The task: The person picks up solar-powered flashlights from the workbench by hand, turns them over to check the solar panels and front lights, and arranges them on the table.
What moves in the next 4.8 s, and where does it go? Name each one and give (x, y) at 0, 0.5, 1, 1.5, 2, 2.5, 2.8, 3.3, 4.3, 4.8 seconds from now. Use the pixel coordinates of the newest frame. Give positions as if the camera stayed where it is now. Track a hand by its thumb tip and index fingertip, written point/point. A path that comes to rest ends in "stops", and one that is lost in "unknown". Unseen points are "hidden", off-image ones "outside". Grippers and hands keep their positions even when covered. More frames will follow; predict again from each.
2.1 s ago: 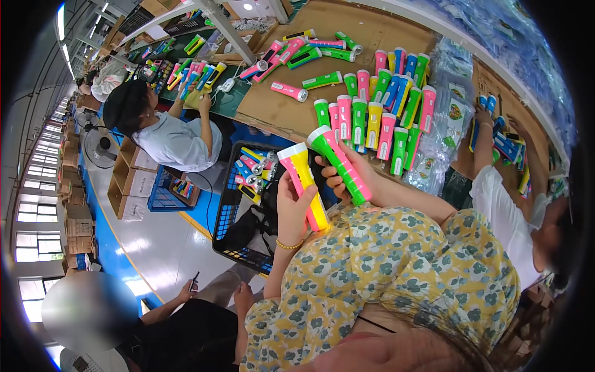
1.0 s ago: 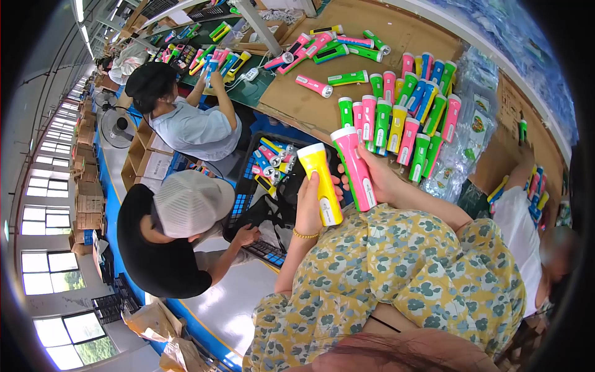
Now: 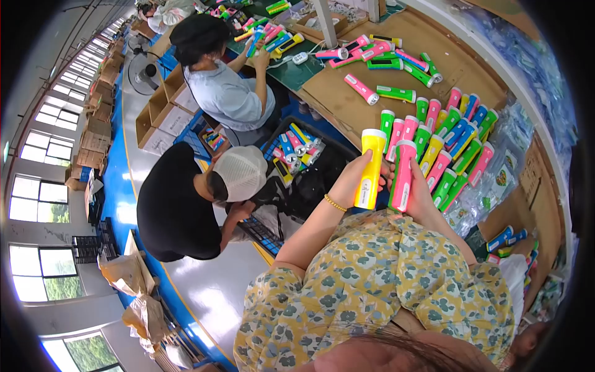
yellow and pink flashlight: (369, 169) (363, 182) (364, 184) (369, 184) (372, 184) (371, 183) (369, 183) (369, 183) (366, 183) (364, 182)
left hand: (367, 149)/(382, 158) (360, 162)/(377, 172) (363, 167)/(377, 174) (368, 167)/(381, 174) (371, 167)/(384, 175) (370, 165)/(383, 173) (368, 165)/(382, 173) (367, 165)/(382, 175) (363, 165)/(378, 171) (357, 164)/(377, 169)
right hand: (412, 158)/(395, 163) (405, 161)/(388, 168) (403, 165)/(386, 175) (407, 167)/(390, 174) (408, 166)/(391, 176) (407, 165)/(391, 174) (405, 166)/(390, 173) (405, 166)/(391, 173) (402, 165)/(386, 171) (404, 164)/(386, 169)

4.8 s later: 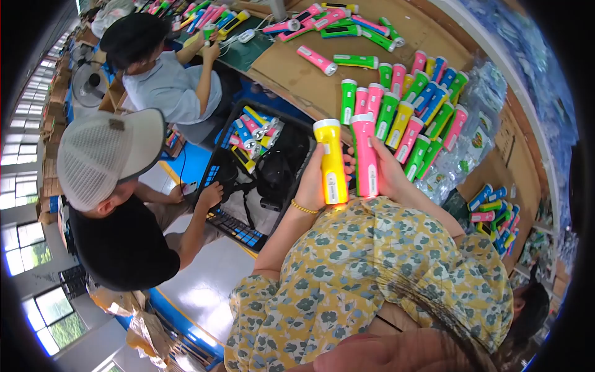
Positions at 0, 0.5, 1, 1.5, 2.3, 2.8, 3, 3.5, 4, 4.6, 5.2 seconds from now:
yellow and pink flashlight: (331, 163) (336, 163) (332, 160) (330, 157) (331, 148) (335, 151) (341, 152) (350, 148) (348, 148) (350, 148) (336, 148)
green and pink flashlight: (365, 156) (370, 156) (363, 154) (360, 154) (364, 154) (374, 155) (376, 156) (382, 145) (383, 144) (385, 143) (401, 140)
left hand: (321, 143)/(344, 146) (330, 146)/(346, 148) (318, 143)/(344, 142) (314, 140)/(342, 137) (315, 142)/(340, 136) (320, 143)/(345, 148) (332, 148)/(345, 138) (346, 148)/(354, 133) (346, 149)/(350, 134) (348, 151)/(352, 135) (337, 151)/(335, 130)
right hand: (374, 137)/(353, 144) (375, 138)/(359, 144) (375, 144)/(359, 136) (367, 149)/(358, 133) (374, 139)/(357, 140) (385, 134)/(361, 145) (383, 137)/(365, 140) (396, 129)/(373, 129) (397, 129)/(373, 128) (399, 129)/(375, 128) (391, 143)/(393, 124)

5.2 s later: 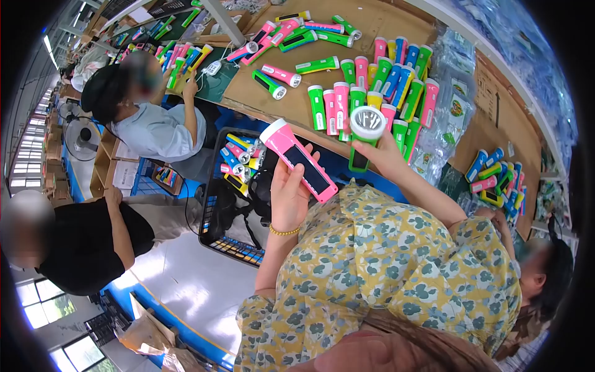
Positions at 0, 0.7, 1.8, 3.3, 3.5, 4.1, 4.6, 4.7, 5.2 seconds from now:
yellow and pink flashlight: (299, 162) (230, 239) (307, 176) (332, 155) (335, 152) (335, 149) (327, 153) (332, 154) (335, 146)
green and pink flashlight: (364, 136) (398, 137) (351, 184) (353, 182) (354, 178) (355, 176) (352, 175) (352, 175) (354, 166)
left hand: (300, 165)/(296, 145) (250, 259)/(241, 204) (325, 188)/(302, 151) (271, 183)/(259, 158) (271, 183)/(262, 160) (260, 218)/(240, 178) unknown
right hand: (353, 142)/(353, 122) (405, 121)/(378, 85) (349, 213)/(333, 188) (352, 205)/(342, 178) (354, 202)/(343, 175) (354, 200)/(344, 172) (345, 204)/(334, 168) (349, 200)/(337, 169) (350, 188)/(340, 150)

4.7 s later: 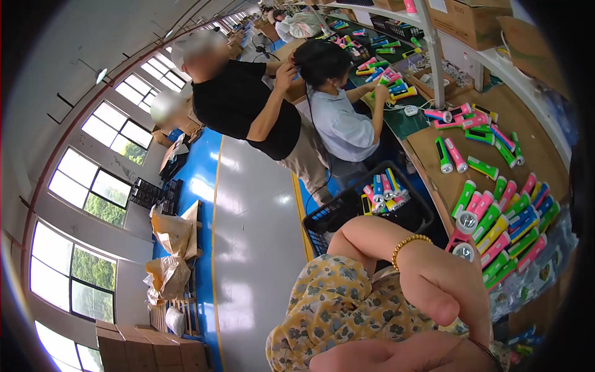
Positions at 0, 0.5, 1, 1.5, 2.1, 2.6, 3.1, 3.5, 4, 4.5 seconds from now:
yellow and pink flashlight: (462, 230) (464, 228) (464, 224) (468, 226) (454, 228) (452, 227) (432, 226) (427, 228) stops
green and pink flashlight: (463, 252) (465, 251) (466, 246) (475, 244) (456, 253) (455, 251) stops
left hand: (439, 325)/(467, 351) (433, 240)/(441, 226) (401, 274)/(407, 267) (398, 266)/(397, 257) (443, 251)/(449, 231) (438, 246)/(444, 230) (426, 235)/(430, 224) (422, 237)/(426, 226) stops
right hand: (449, 267)/(458, 242) (452, 264)/(465, 234) (451, 259)/(467, 227) (458, 256)/(467, 235) (442, 267)/(451, 240) (442, 265)/(448, 245) (447, 259)/(455, 234) (443, 259)/(451, 237) unknown

